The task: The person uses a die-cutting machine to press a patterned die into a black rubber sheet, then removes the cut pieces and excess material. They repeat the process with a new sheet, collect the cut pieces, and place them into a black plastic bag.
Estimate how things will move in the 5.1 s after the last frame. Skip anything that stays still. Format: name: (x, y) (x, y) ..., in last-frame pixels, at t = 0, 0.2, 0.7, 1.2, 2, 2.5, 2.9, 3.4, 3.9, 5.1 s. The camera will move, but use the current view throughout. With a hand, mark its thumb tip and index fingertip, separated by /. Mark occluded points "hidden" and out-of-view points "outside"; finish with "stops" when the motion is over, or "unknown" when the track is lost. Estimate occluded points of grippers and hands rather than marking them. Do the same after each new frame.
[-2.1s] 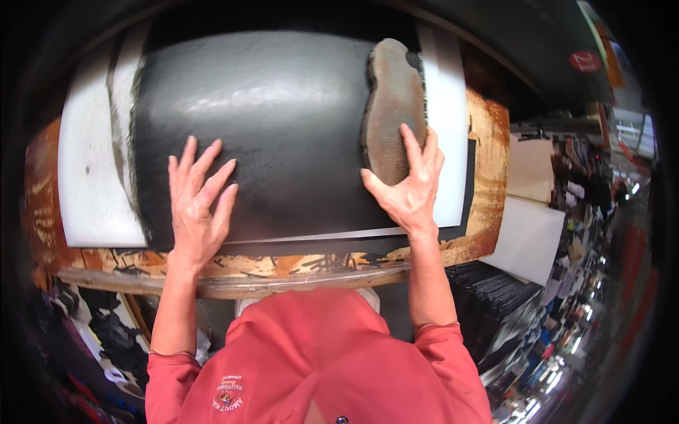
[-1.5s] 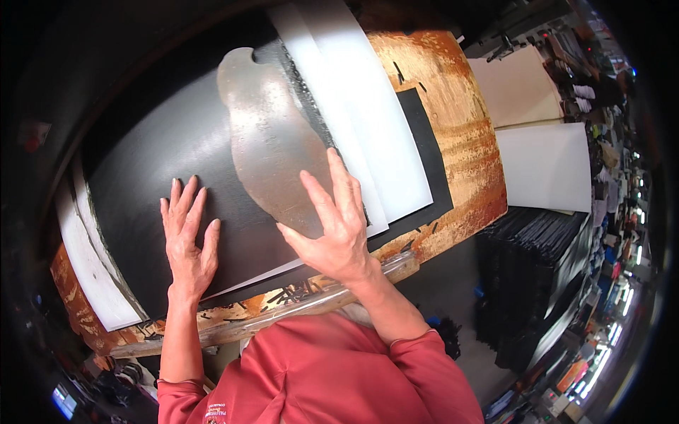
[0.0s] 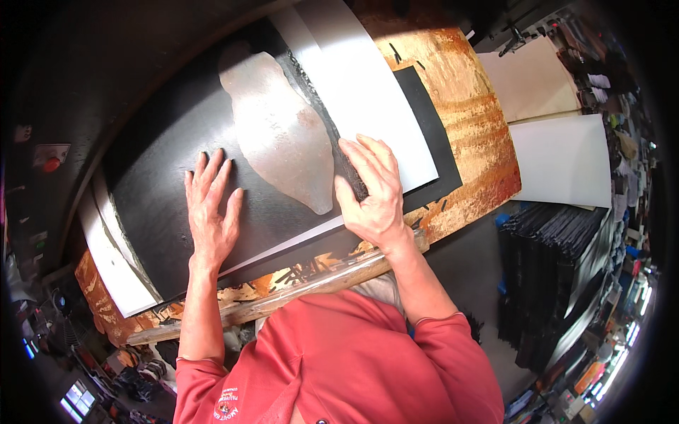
sole-shaped metal cutting die: (278, 129) (280, 128) (282, 128) (292, 130) (316, 139) (316, 139) (316, 139) (316, 139) (298, 106) (378, 48)
wooden sliding press table: (297, 191) (297, 191) (297, 191) (297, 191) (270, 191) (271, 185) (265, 181) (270, 189) (285, 207) (285, 207)
large black rubber sheet: (217, 170) (217, 170) (217, 170) (217, 170) (231, 180) (240, 192) (236, 190) (232, 183) (227, 173) (227, 173)
left hand: (237, 191)/(229, 158) (251, 183)/(238, 146) (256, 180)/(244, 143) (255, 261)/(252, 243) (267, 265)/(263, 276) (267, 262)/(263, 273) (268, 260)/(265, 267) (276, 270)/(271, 279) (261, 186)/(248, 162) (334, 182)/(325, 149)
right hand: (338, 183)/(344, 145) (315, 213)/(337, 149) (317, 210)/(334, 149) (324, 200)/(337, 143) (317, 126)/(325, 123) (374, 213)/(379, 214) (374, 212)/(379, 211) (371, 202)/(376, 202) (291, 160)/(303, 91) (396, 71)/(386, 31)

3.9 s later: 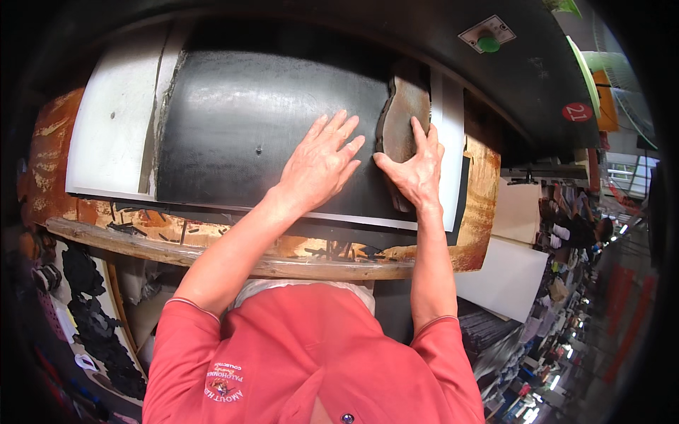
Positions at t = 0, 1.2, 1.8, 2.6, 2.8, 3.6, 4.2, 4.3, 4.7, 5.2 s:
sole-shaped metal cutting die: (406, 127) (484, 139) (382, 122) (337, 104) (338, 108) (338, 127) hidden hidden hidden (336, 165)
wooden sliding press table: (276, 185) (276, 185) (276, 185) (276, 185) (276, 185) (279, 168) (279, 168) (276, 169) (274, 167) (263, 167)
large black rubber sheet: (286, 132) (286, 132) (286, 132) (286, 132) (286, 132) (285, 133) (287, 150) (284, 152) (283, 153) (286, 141)
left hand: (352, 161)/(360, 136) (398, 194)/(407, 169) (293, 120)/(298, 95) (293, 128)/(300, 96) (291, 126)/(298, 93) (289, 244)/(281, 250) (290, 222)/(275, 228) (291, 222)/(276, 228) (292, 221)/(276, 226) (296, 230)/(280, 236)
right hand: (379, 158)/(417, 122) (495, 163)/(493, 134) (367, 183)/(396, 123) (311, 180)/(336, 144) (314, 190)/(346, 147) (332, 193)/(362, 161) (429, 217)/(427, 221) (398, 227)/(398, 232) (390, 223)/(393, 232) (393, 227)/(393, 234)

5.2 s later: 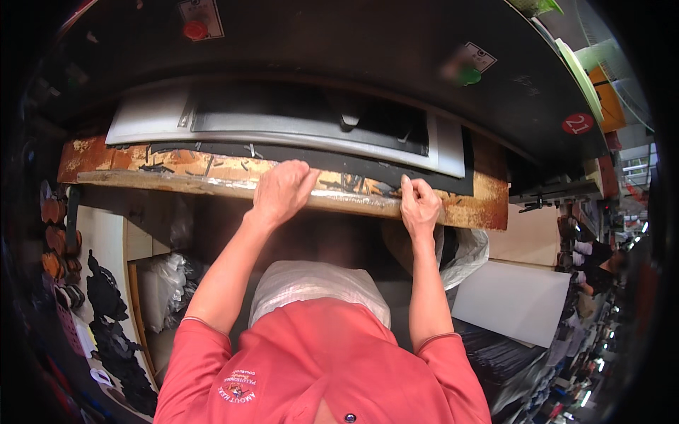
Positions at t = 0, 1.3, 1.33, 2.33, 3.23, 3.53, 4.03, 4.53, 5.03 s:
sole-shaped metal cutting die: (348, 112) (390, 70) (396, 71) (493, 116) (454, 139) stops
wooden sliding press table: (286, 159) (302, 156) stops
bunch of serrated black rubber cut pieces: (397, 110) (397, 110) (397, 110) (382, 93) (341, 96) (338, 95) (341, 99) (332, 96) (499, 94)
thin black rubber scrap strip: hidden hidden hidden hidden hidden hidden hidden (324, 59) (312, 78)
left hand: (316, 173)/(302, 181) (343, 119)/(335, 90) (343, 120)/(335, 90) (377, 80)/(374, 92) (332, 91)/(336, 103) (339, 90)/(341, 94) (340, 101)/(341, 104) (335, 99)/(343, 103) (293, 90)/(292, 85)
right hand: (405, 180)/(407, 190) (396, 87)/(398, 76) (403, 87)/(402, 77) (522, 147)/(507, 120) (400, 145)/(417, 111) (355, 102)/(355, 96) (366, 91)/(367, 83) (348, 101)/(349, 99) (498, 88)/(492, 97)

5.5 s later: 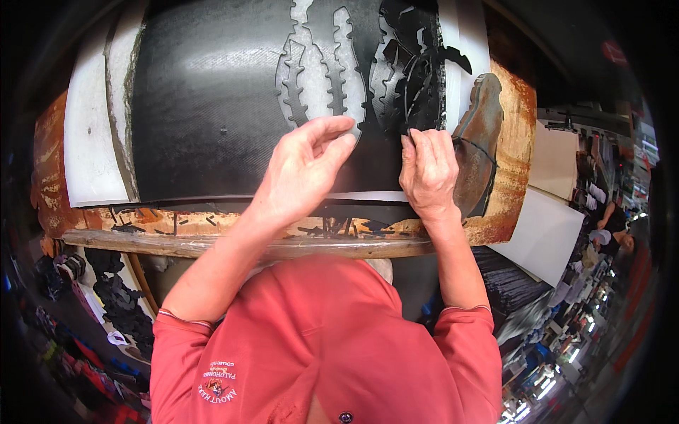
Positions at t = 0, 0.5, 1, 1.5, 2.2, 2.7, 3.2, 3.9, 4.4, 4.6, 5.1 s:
bunch of serrated black rubber cut pieces: (416, 85) (416, 81) (417, 78) (418, 71) (423, 69) (428, 68) (432, 62) (495, 71) (604, 150) (560, 133) (489, 180)
left hand: (349, 138)/(349, 123) (365, 108)/(375, 120) (355, 112)/(369, 117) (372, 119)/(376, 119) (402, 104)/(380, 83) (398, 117)/(378, 94) (412, 94)/(403, 80) (393, 110)/(401, 103) (399, 109)/(386, 75) (441, 171)/(455, 91) (455, 184)/(536, 135)
right hand: (407, 141)/(411, 130) (397, 138)/(402, 128) (397, 130)/(402, 125) (404, 126)/(407, 118) (433, 119)/(439, 108) (441, 118)/(444, 105) (424, 115)/(430, 100) (510, 98)/(495, 98) (605, 146)/(590, 140) (568, 145)/(552, 153) (512, 147)/(497, 107)

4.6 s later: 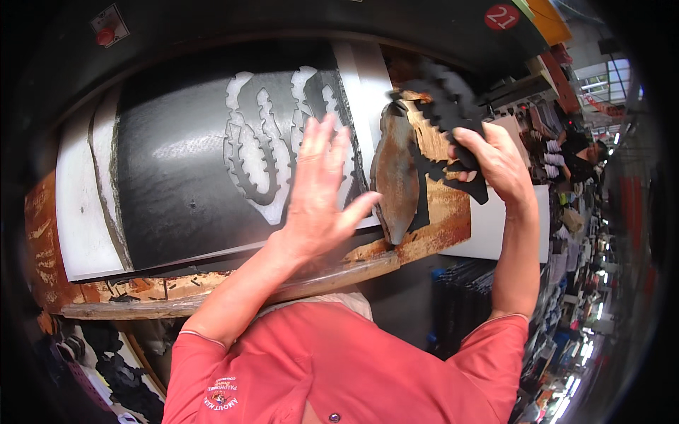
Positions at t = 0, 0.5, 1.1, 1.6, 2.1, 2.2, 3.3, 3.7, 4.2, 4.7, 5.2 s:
bunch of serrated black rubber cut pieces: (451, 122) (381, 189) (278, 179) (289, 217) (213, 222) (207, 224) (222, 225) (279, 224) (198, 370) (153, 388) (97, 334)
left hand: (363, 195)/(343, 130) (368, 199)/(390, 134) (262, 147)/(302, 124) (293, 182)/(317, 168) (208, 186)/(207, 171) (207, 184)/(204, 171) (217, 187)/(214, 182) (264, 205)/(273, 183) (180, 382)/(177, 365) (133, 400)/(129, 387) (98, 336)/(84, 324)
right hand: (460, 128)/(452, 142) (389, 152)/(380, 129) (319, 196)/(315, 200) (298, 238)/(296, 238) (495, 131)/(502, 133) (496, 123)/(507, 127) (508, 104)/(508, 103) (366, 226)/(360, 177) (227, 380)/(205, 363) (173, 373)/(162, 364) (134, 344)/(129, 337)

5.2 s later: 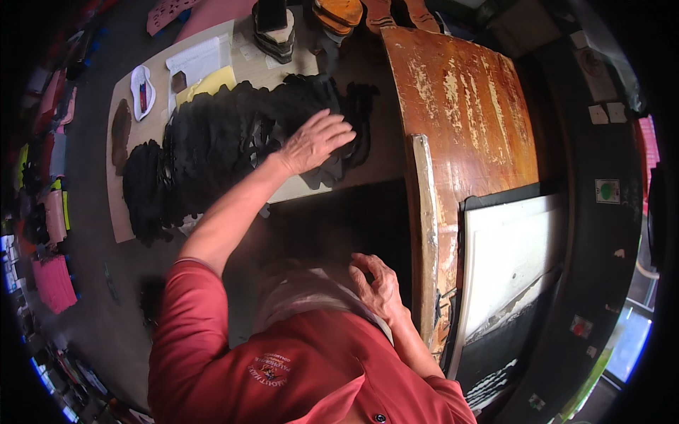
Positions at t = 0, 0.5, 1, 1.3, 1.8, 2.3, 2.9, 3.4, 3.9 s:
bunch of serrated black rubber cut pieces: (324, 132) (309, 113) stops
black plastic bag: hidden hidden hidden hidden hidden hidden (553, 53) (237, 160) (150, 232)
left hand: (327, 144)/(359, 133) (325, 184)/(348, 147) (343, 172)/(354, 148) (444, 183)/(460, 171) (439, 210)/(448, 202) (437, 207)/(442, 203) (471, 129)/(470, 130) (312, 167)/(325, 158) (155, 211)/(170, 190)
right hand: (353, 269)/(357, 256) (351, 241)/(358, 226) (626, 133)/(615, 142) unknown

